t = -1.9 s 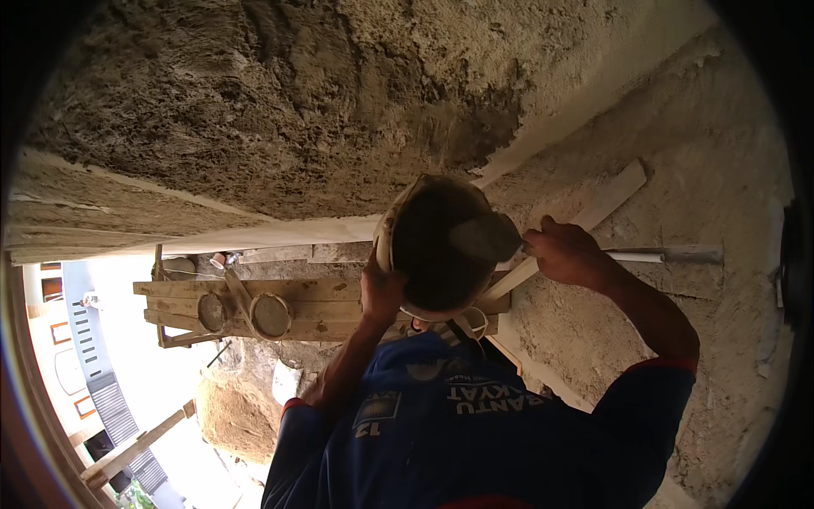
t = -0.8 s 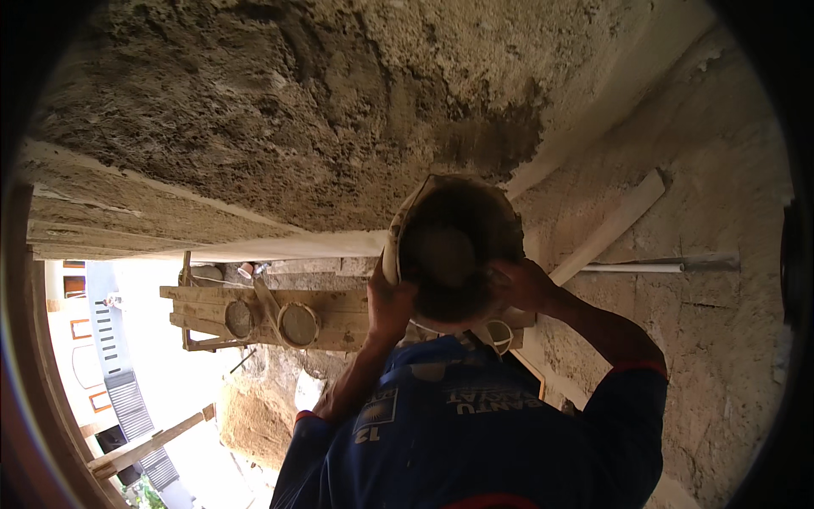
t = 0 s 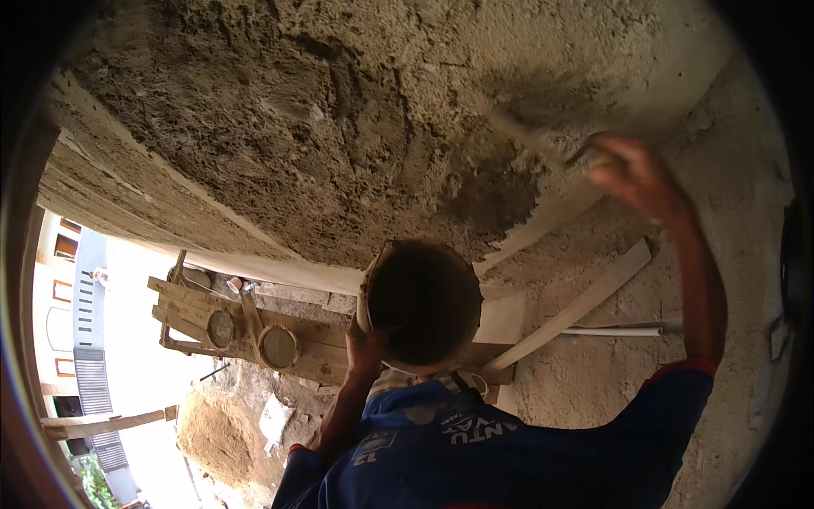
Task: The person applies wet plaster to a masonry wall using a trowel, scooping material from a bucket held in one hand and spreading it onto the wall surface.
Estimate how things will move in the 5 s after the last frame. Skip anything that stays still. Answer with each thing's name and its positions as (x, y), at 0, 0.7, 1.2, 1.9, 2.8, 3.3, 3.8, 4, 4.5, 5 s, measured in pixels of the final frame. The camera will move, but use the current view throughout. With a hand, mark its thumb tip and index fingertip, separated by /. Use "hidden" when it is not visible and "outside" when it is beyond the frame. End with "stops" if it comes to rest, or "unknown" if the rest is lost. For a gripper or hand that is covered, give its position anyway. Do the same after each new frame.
plaster-coated plastic bucket: (421, 305) (433, 308) (420, 295) (446, 294) (436, 305) (439, 310) (437, 295) stops
steel trowel with wooden handle: (549, 146) (458, 327) (447, 310) (450, 332) (525, 305) (525, 273) (447, 307) (440, 307) (464, 320) (467, 309)
left hand: (382, 322)/(378, 303) (393, 332)/(387, 300) (371, 309)/(365, 269) (410, 320)/(398, 276) (399, 328)/(390, 304) (402, 334)/(395, 312) (407, 335)/(390, 301) (391, 320)/(381, 285) (396, 324)/(385, 284) (409, 324)/(392, 277)
right hand: (592, 175)/(585, 147) (455, 336)/(455, 325) (481, 320)/(471, 294) (454, 350)/(456, 328) (577, 303)/(565, 271) (572, 298)/(563, 279) (450, 317)/(452, 301) (457, 321)/(449, 308) (491, 330)/(486, 319) (470, 310)/(469, 305)

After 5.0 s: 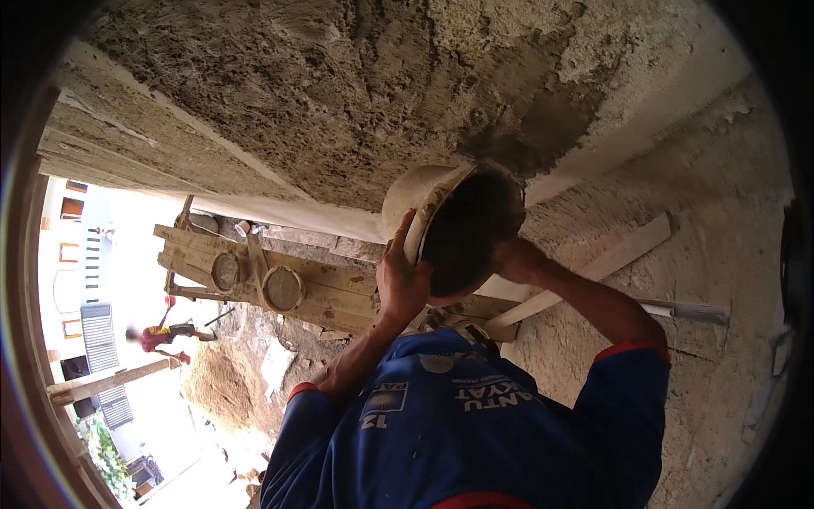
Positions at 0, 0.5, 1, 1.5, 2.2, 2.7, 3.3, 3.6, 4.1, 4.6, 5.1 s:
plaster-coated plastic bucket: (455, 230) (434, 227) (360, 176) (389, 247) (387, 214) (379, 222) (354, 209) (361, 221) (359, 205) (344, 268) (326, 259)
steel trowel with wooden handle: (486, 257) (446, 237) (395, 248) outside (396, 231) (400, 214) (400, 197) (398, 206) (394, 222) (244, 263) hidden
left hand: (424, 263)/(411, 211) (394, 261)/(378, 230) (344, 286)/(325, 266) (358, 293)/(342, 271) (360, 262)/(332, 235) (339, 258)/(328, 226) (331, 254)/(305, 214) (345, 263)/(324, 220) (329, 255)/(296, 230) (304, 296)/(284, 283) (309, 313)/(303, 305)
right hand: (489, 258)/(487, 253) (477, 259)/(479, 242) (522, 257)/(495, 198) (667, 52)/(655, 30) (402, 250)/(392, 223) (420, 224)/(408, 207) (426, 207)/(423, 192) (403, 256)/(393, 241) (415, 246)/(414, 227) (393, 232)/(348, 151) unknown

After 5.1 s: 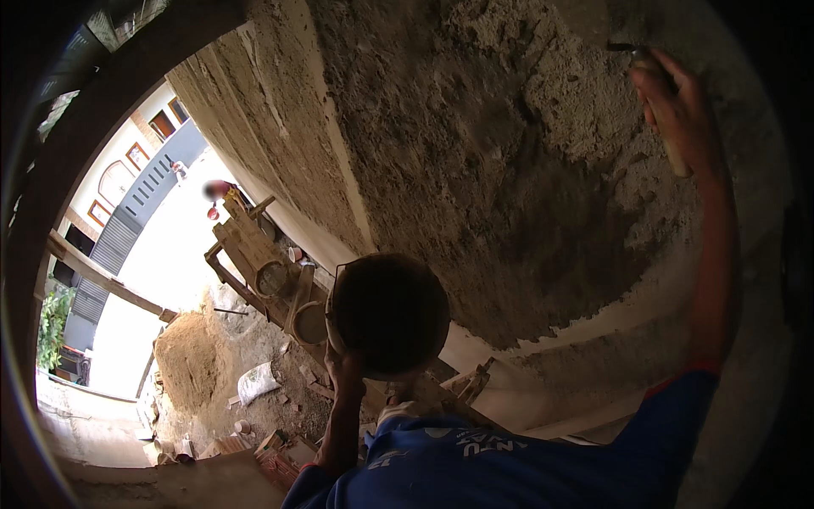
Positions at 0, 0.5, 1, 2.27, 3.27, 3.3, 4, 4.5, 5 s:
plaster-coated plastic bucket: (388, 316) (401, 290) (372, 271) (379, 261) (374, 262) (375, 258) (373, 268) (378, 279) (387, 259)
steel trowel with wooden handle: (608, 41) (433, 310) (395, 292) (413, 245) (387, 292) (388, 288) (334, 232) (543, 64) (413, 285)
left hand: (353, 350)/(349, 342) (374, 331)/(354, 310) (341, 305)/(328, 283) (355, 280)/(343, 256) (349, 288)/(335, 262) (345, 288)/(331, 263) (328, 306)/(313, 288) (345, 321)/(334, 303) (360, 304)/(348, 284)
right hand: (629, 77)/(632, 57) (453, 331)/(447, 324) (413, 307)/(401, 286) (431, 261)/(426, 244) (392, 307)/(389, 296) (394, 308)/(391, 297) (460, 231)/(438, 174) (580, 97)/(586, 74) (412, 298)/(414, 294)

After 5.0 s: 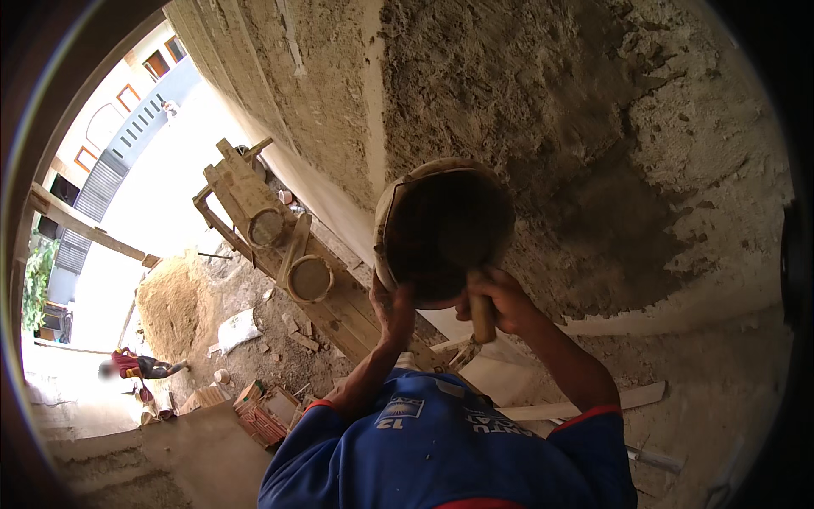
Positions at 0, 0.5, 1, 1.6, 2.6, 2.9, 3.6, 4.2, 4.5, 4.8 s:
plaster-coated plastic bucket: (444, 233) (425, 201) (429, 207) (431, 214) (431, 212) (419, 215) (428, 188) (447, 234) (429, 228) (377, 220)
steel trowel with wooden handle: (471, 267) (454, 235) (462, 198) (462, 246) (454, 210) (447, 200) (477, 185) (462, 261) (435, 272) (464, 232)
left hand: (408, 280)/(393, 254) (379, 242)/(370, 212) (383, 241)/(376, 211) (382, 244)/(379, 213) (396, 250)/(382, 220) (392, 255)/(374, 222) (397, 242)/(383, 205) (416, 256)/(407, 211) (387, 258)/(373, 226) (334, 261)/(337, 250)
right hand: (470, 282)/(468, 277) (467, 259)/(455, 244) (486, 227)/(473, 208) (478, 259)/(467, 244) (475, 236)/(469, 219) (471, 222)/(463, 204) (500, 195)/(497, 180) (461, 267)/(457, 268) (466, 282)/(460, 291) (518, 278)/(515, 240)

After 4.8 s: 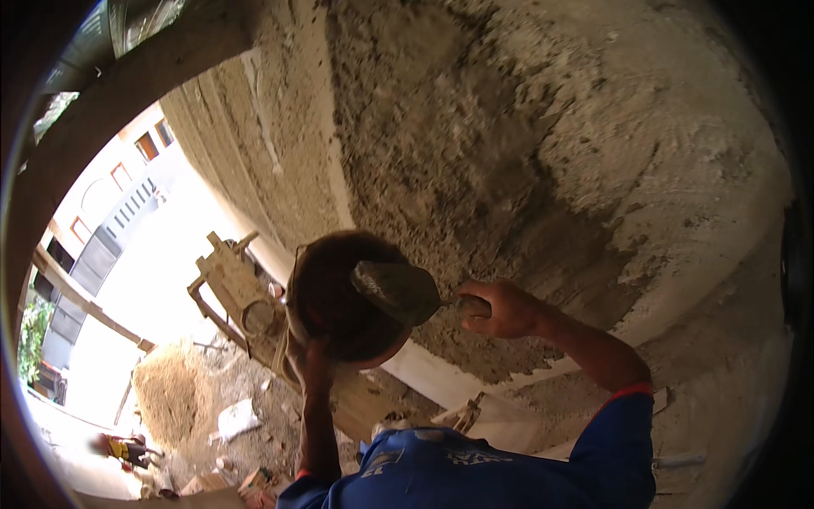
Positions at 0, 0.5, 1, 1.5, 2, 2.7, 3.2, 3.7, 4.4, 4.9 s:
plaster-coated plastic bucket: (348, 299) (347, 315) (379, 316) (403, 296) (387, 298) (344, 300) (346, 293) (353, 279) (347, 287) (339, 278)
steel trowel with wooden handle: (413, 296) (380, 217) (570, 223) (455, 274) (419, 341) (254, 315) (496, 160) (376, 314) (363, 280) (380, 267)
left hand: (315, 337)/(317, 327) (316, 353)/(308, 341) (350, 362)/(339, 349) (382, 334)/(359, 308) (355, 322)/(342, 294) (307, 336)/(307, 329) (322, 332)/(316, 319) (335, 329)/(316, 311) (314, 319)/(304, 292) (323, 313)/(300, 286)
right hand: (466, 327)/(459, 295) (548, 256)/(515, 192) (604, 257)/(604, 230) (483, 294)/(476, 275) (434, 350)/(424, 346) (400, 264)/(376, 221) (528, 195)/(524, 196) (366, 311)/(368, 304) (381, 282)/(368, 272) (398, 272)/(392, 260)

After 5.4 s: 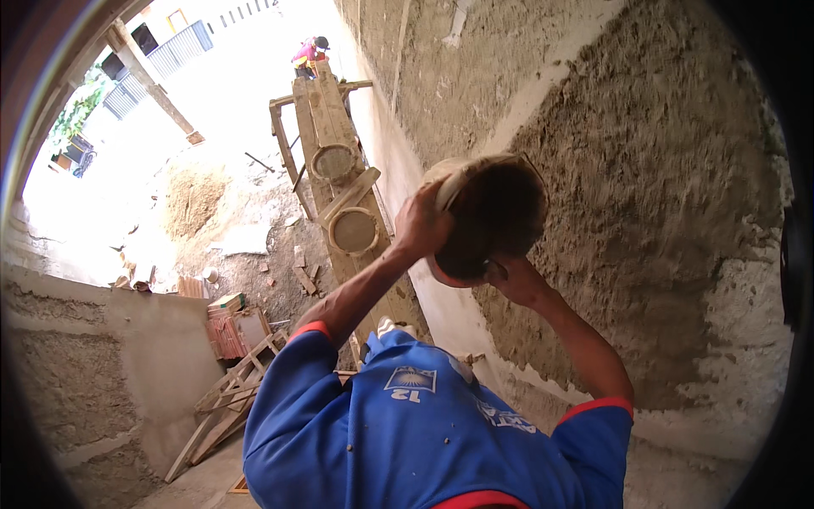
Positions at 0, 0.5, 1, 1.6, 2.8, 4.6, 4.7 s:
plaster-coated plastic bucket: (483, 219) (435, 198) (418, 251) (386, 258) (302, 303) hidden hidden
steel trowel with wooden handle: (488, 261) (508, 264) (527, 353) (555, 332) (458, 295) (441, 335) (441, 334)
left hand: (442, 212)/(446, 178) (391, 204)/(384, 179) (379, 254)/(382, 262) (364, 281)/(358, 283) (296, 317)/(300, 325) (334, 247)/(328, 253) (331, 248)/(325, 252)
right hand: (490, 268)/(483, 248) (541, 301)/(533, 289) (577, 388)/(571, 356) (568, 359)/(571, 349) (470, 291)/(473, 287) (449, 339)/(452, 345) (448, 340)/(451, 345)

